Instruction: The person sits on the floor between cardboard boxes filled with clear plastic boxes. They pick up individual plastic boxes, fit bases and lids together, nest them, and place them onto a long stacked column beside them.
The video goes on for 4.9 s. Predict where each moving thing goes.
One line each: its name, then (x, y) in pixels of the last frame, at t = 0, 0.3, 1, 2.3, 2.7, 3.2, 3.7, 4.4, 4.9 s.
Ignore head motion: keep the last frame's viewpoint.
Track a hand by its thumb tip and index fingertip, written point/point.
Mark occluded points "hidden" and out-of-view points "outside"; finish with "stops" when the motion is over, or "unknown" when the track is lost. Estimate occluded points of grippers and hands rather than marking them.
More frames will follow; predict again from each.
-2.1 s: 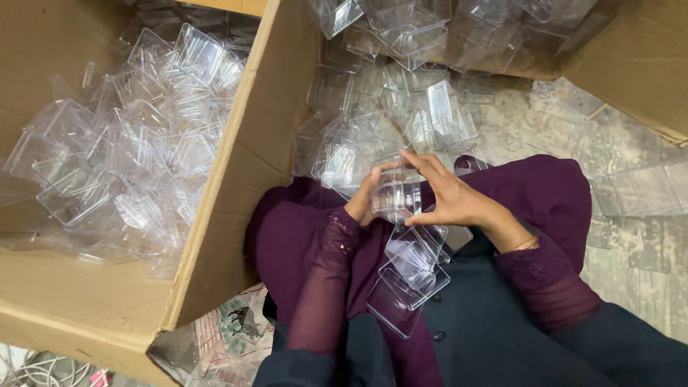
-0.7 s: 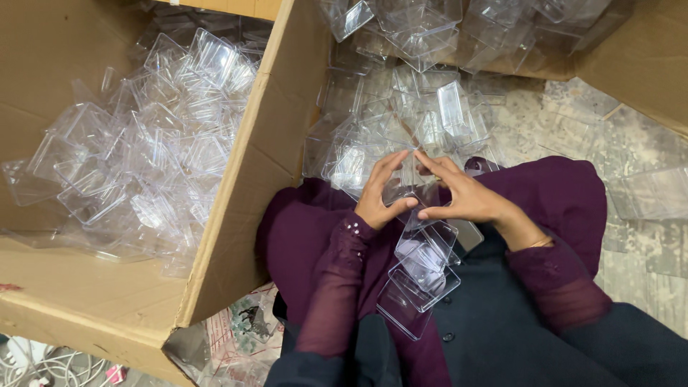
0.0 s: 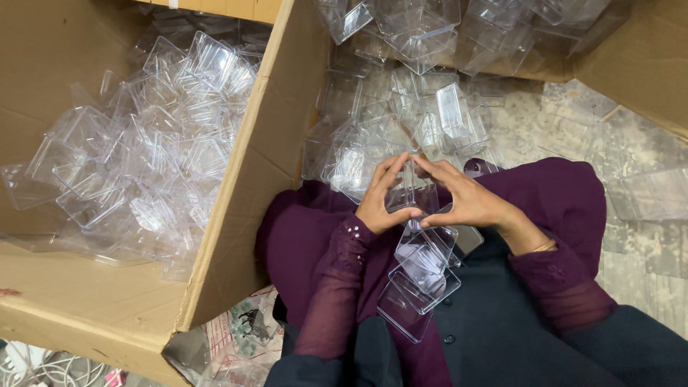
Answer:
clear plastic box with lid: (412, 192) (414, 199) (406, 187) (385, 192) (381, 193) (379, 218) (385, 213) outside outside
left hand: (420, 215)/(406, 152) (424, 216)/(420, 169) (368, 164)/(394, 159) (340, 170)/(375, 164) (341, 174)/(371, 164) (359, 202)/(377, 187) (361, 192)/(378, 177) (348, 156)/(360, 159) (351, 161)/(360, 162)
right hand: (422, 228)/(413, 154) (420, 226)/(412, 172) (418, 204)/(419, 165) (393, 217)/(405, 172) (391, 221)/(403, 179) (396, 216)/(381, 194) (395, 214)/(387, 190) outside outside

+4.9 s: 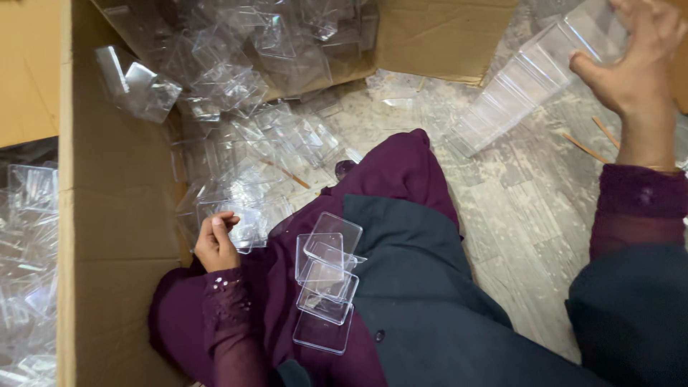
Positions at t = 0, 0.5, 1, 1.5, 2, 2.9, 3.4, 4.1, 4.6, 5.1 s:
stacked column of clear plastic boxes: (527, 82) (527, 82) (473, 119) (467, 105) hidden hidden hidden hidden hidden hidden
handful of clear plastic lids: hidden hidden hidden hidden hidden hidden hidden hidden (42, 344) (217, 227)
left hand: (217, 218)/(230, 214) (223, 220)/(235, 216) (224, 220)/(236, 216) (224, 219)/(235, 216) (223, 216)/(233, 214) (243, 211)/(208, 216) (143, 244)/(130, 231) (95, 335)/(40, 335) (80, 344)/(41, 337) (139, 266)/(113, 240)

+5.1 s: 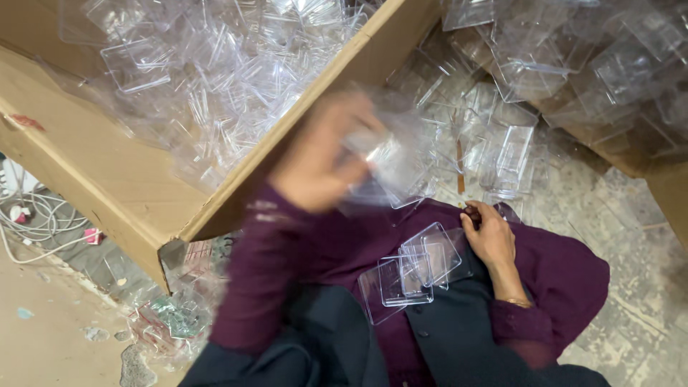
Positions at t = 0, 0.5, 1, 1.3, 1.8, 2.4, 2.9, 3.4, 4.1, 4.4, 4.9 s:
handful of clear plastic lids: (382, 151) (425, 226) (425, 226) (425, 226) (425, 226) (425, 226) (425, 226) hidden hidden hidden hidden
handful of clear plastic lids: hidden hidden hidden hidden hidden (274, 75) outside (442, 215) (441, 257) stops
left hand: (361, 162)/(365, 121) (263, 45)/(255, 30) (253, 86)/(231, 89) (263, 78)/(233, 70) (270, 80)/(257, 68) (280, 74)/(272, 59) outside (431, 234)/(438, 183) (241, 53)/outside (232, 48)/(203, 9) (211, 40)/(221, 26)
right hand: (463, 216)/(469, 202) (463, 215)/(468, 201) (524, 228)/(576, 153) (478, 206)/(495, 178) (476, 208)/(492, 186) (471, 205)/(489, 182) (472, 207)/(488, 184) (477, 208)/(487, 185) stops

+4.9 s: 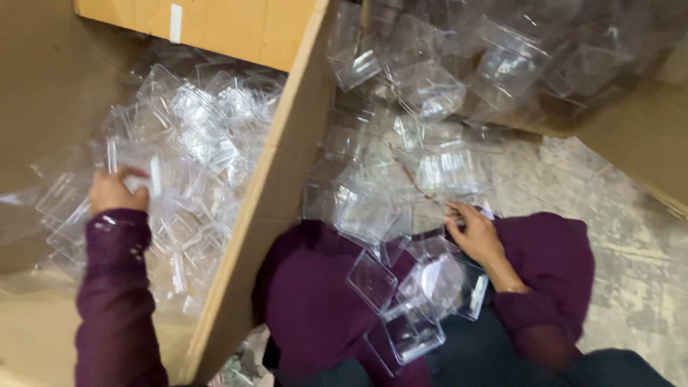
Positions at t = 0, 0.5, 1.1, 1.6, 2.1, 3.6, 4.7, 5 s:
handful of clear plastic lids: (131, 172) (386, 276) (423, 294) (423, 294) hidden hidden hidden hidden
left hand: (142, 186)/(147, 170) (377, 293)/(421, 270) (278, 178)/(254, 147) (165, 92)/(172, 88) unknown
right hand: (448, 220)/(449, 203) (449, 223)/(449, 207) (448, 223)/(446, 209) (449, 223)/(446, 208) (448, 217)/(448, 203) (455, 206)/(455, 194) (462, 210)/(459, 198) (461, 211)/(457, 201)

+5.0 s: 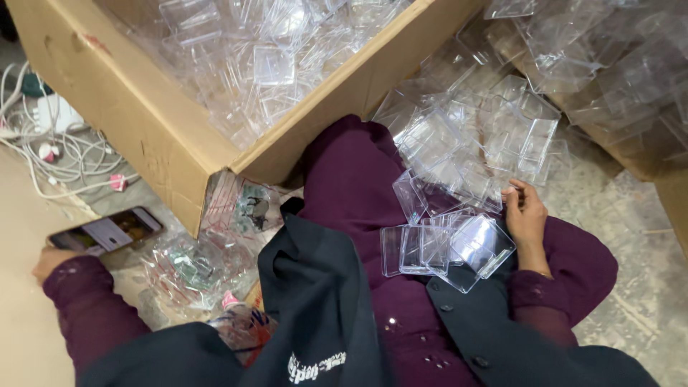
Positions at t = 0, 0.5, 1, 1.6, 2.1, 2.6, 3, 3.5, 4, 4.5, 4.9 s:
handful of clear plastic lids: hidden hidden hidden hidden (263, 11) outside (503, 209) (470, 249) stops

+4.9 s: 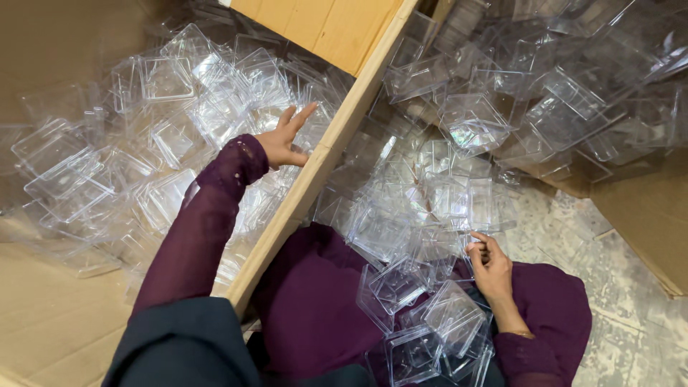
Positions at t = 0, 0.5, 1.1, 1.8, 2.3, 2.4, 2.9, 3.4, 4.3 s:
handful of clear plastic lids: hidden (310, 113) (276, 63) (402, 248) (409, 253) stops
left hand: (309, 163)/(310, 103) (324, 144)/(325, 120) (270, 106)/(250, 41) (400, 270)/(389, 222) (307, 201)/(279, 165) (295, 197)/(277, 174) (284, 181)/(273, 164) (288, 190)/(270, 164) (292, 193)/(272, 165)
right hand: (474, 245)/(474, 231) (471, 245)/(474, 232) (474, 242)/(475, 231) (474, 242)/(475, 232) (477, 247)/(477, 236) (478, 248)/(477, 238) (475, 257)/(474, 248) (473, 256)/(471, 247) (470, 259)/(468, 250)

